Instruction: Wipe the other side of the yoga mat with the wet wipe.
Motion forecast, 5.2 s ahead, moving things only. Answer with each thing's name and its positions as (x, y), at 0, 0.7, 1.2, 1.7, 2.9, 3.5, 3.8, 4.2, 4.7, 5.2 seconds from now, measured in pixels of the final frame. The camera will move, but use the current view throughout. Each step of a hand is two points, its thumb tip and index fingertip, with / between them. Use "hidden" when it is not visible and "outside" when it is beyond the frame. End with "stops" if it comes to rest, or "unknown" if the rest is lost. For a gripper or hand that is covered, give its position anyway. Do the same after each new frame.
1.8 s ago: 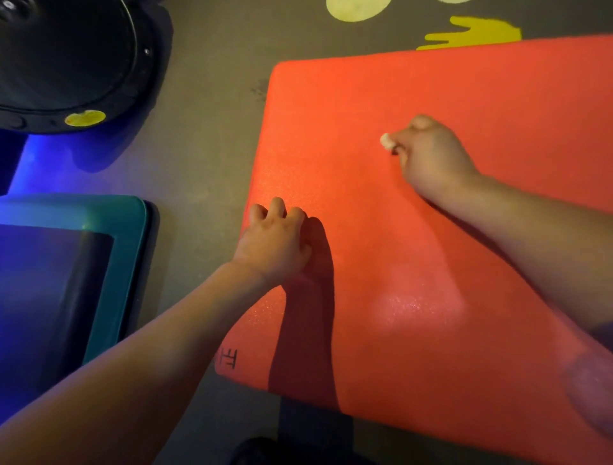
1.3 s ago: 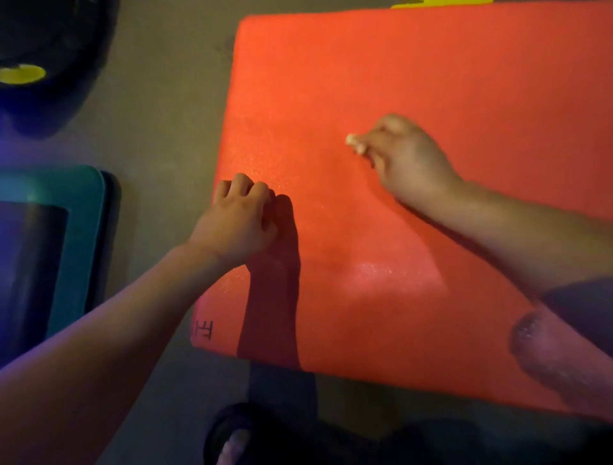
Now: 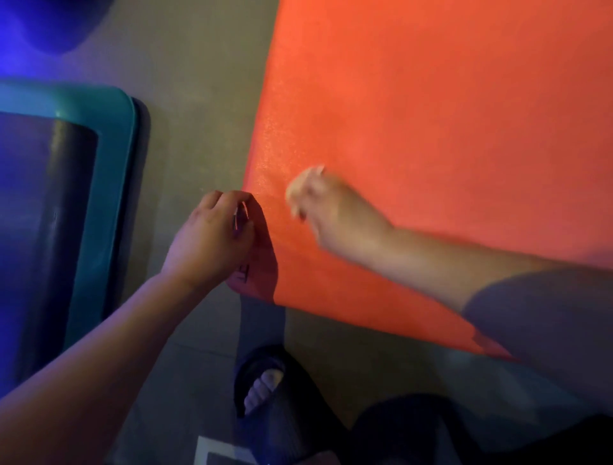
crumpled white wet wipe: (299, 186) (319, 146) (307, 281) (320, 240) (502, 198) (467, 129) (330, 298) (304, 306) (281, 236) (247, 227)
left hand: (248, 223)/(248, 199) (253, 203)/(257, 194) (257, 217)/(262, 206) (293, 214)/(295, 206) (383, 229)/(398, 201) (334, 218)/(338, 194) (284, 228)/(291, 199) (252, 244)/(238, 212) (218, 249)/(228, 247) (209, 245)/(216, 245)
right hand: (318, 210)/(299, 211) (327, 151)/(322, 153) (327, 298)/(310, 287) (330, 249)/(332, 240) (525, 205)/(506, 199) (476, 133)/(474, 136) (347, 307)/(332, 298) (314, 315)/(309, 314) (294, 238)/(286, 240) (268, 223)/(257, 221)

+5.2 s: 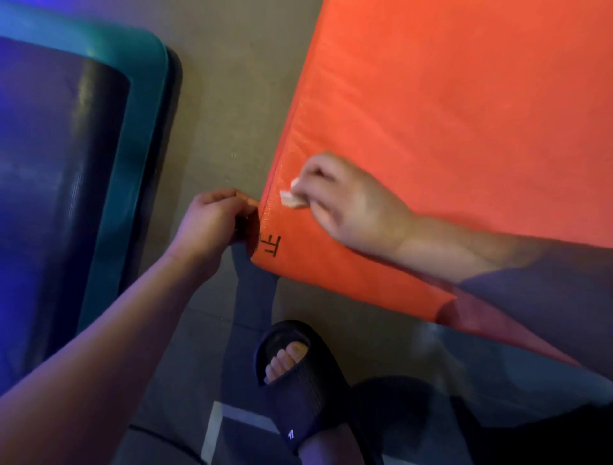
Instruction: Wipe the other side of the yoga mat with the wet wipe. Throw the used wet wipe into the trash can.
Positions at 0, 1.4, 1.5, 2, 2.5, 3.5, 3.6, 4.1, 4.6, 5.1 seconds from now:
crumpled white wet wipe: (292, 197) (335, 57) (318, 82) (332, 109) (504, 184) (497, 143) (454, 147) (608, 240) (577, 330) hidden
left hand: (246, 212)/(256, 213) (300, 112)/(303, 109) (289, 113)/(295, 113) (302, 119)/(310, 116) (441, 207)/(438, 161) (400, 258)/(388, 244) (375, 255)/(362, 246) (459, 284)/(422, 302) (577, 331)/(541, 331) unknown
right hand: (315, 196)/(302, 193) (353, 66)/(344, 67) (340, 97)/(327, 101) (353, 116)/(341, 122) (532, 172)/(503, 176) (515, 155)/(496, 145) (469, 167)/(450, 158) outside/(605, 246) (601, 344)/(577, 340) unknown

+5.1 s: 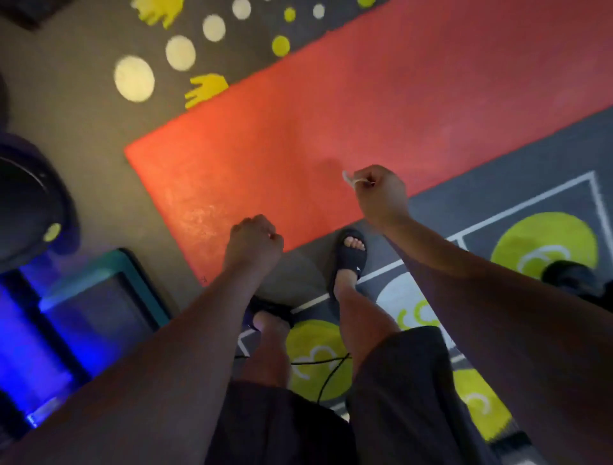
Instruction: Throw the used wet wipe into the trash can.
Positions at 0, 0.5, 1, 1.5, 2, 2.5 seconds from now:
crumpled white wet wipe: (353, 179) (612, 89) outside outside outside outside
left hand: (272, 234)/(271, 232) (399, 153)/(387, 133) outside outside outside outside
right hand: (364, 185)/(352, 183) outside/(609, 99) outside outside outside outside

